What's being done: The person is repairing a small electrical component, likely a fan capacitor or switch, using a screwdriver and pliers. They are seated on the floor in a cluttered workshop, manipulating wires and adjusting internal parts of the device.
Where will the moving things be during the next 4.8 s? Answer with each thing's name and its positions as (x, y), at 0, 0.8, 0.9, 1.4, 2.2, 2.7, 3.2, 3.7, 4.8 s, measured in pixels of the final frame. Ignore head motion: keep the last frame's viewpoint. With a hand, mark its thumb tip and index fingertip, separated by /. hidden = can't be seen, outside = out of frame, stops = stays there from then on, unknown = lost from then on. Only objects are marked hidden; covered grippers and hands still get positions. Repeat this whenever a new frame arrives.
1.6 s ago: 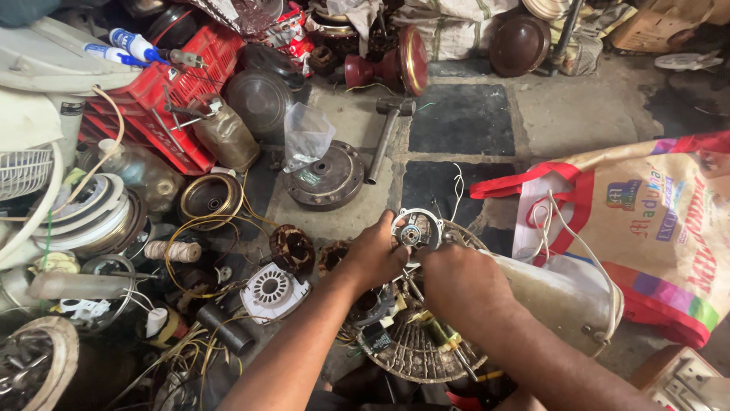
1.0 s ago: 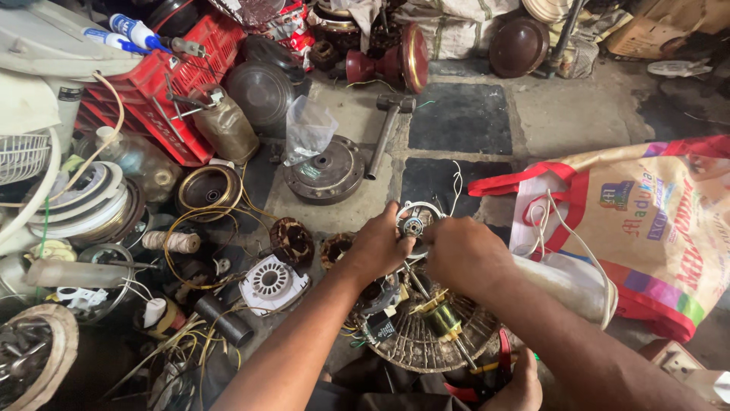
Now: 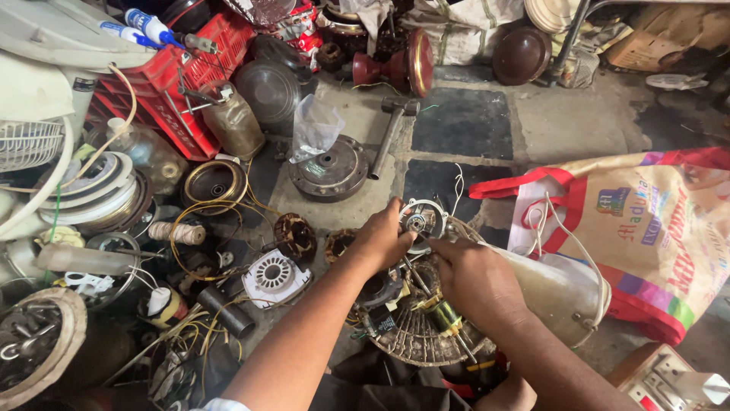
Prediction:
right hand: (439, 259)/(431, 242) (440, 263)/(431, 252) (440, 267)/(437, 258) (446, 248)/(440, 238) (432, 262)/(427, 247) (435, 265)/(430, 259) (438, 266)/(425, 250) (433, 262)/(427, 244) (435, 263)/(432, 244)

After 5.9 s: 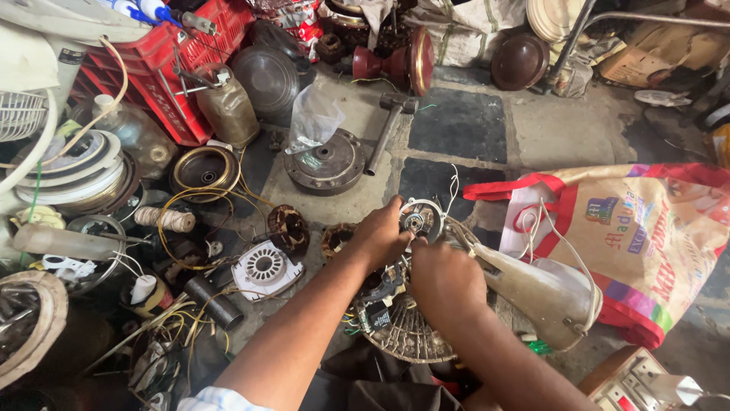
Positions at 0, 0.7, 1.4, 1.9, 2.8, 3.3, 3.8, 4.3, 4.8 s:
right hand: (426, 264)/(429, 259) (423, 252)/(419, 245) (434, 263)/(429, 246) (430, 257)/(424, 246) (434, 266)/(434, 253) (433, 262)/(430, 247) stops

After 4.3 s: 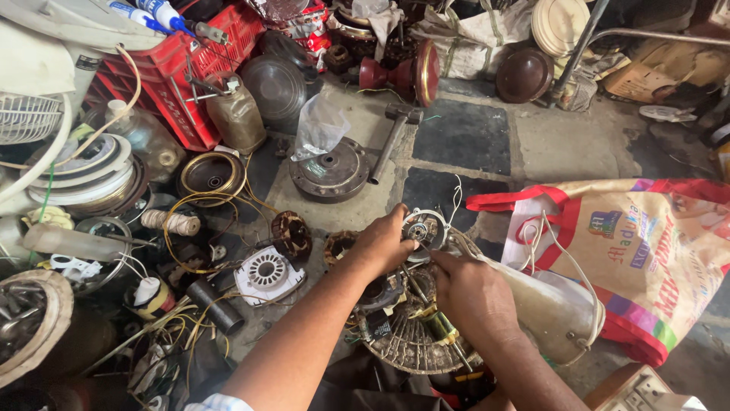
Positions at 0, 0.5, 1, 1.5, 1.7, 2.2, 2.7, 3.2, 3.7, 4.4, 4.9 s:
right hand: (438, 269)/(433, 254) (435, 269)/(432, 255) (432, 267)/(428, 255) (429, 267)/(429, 256) (439, 274)/(436, 257) (434, 267)/(431, 256) (433, 267)/(432, 263) (434, 270)/(433, 257) (432, 269)/(429, 252) (426, 248)/(416, 243) (442, 265)/(438, 250)

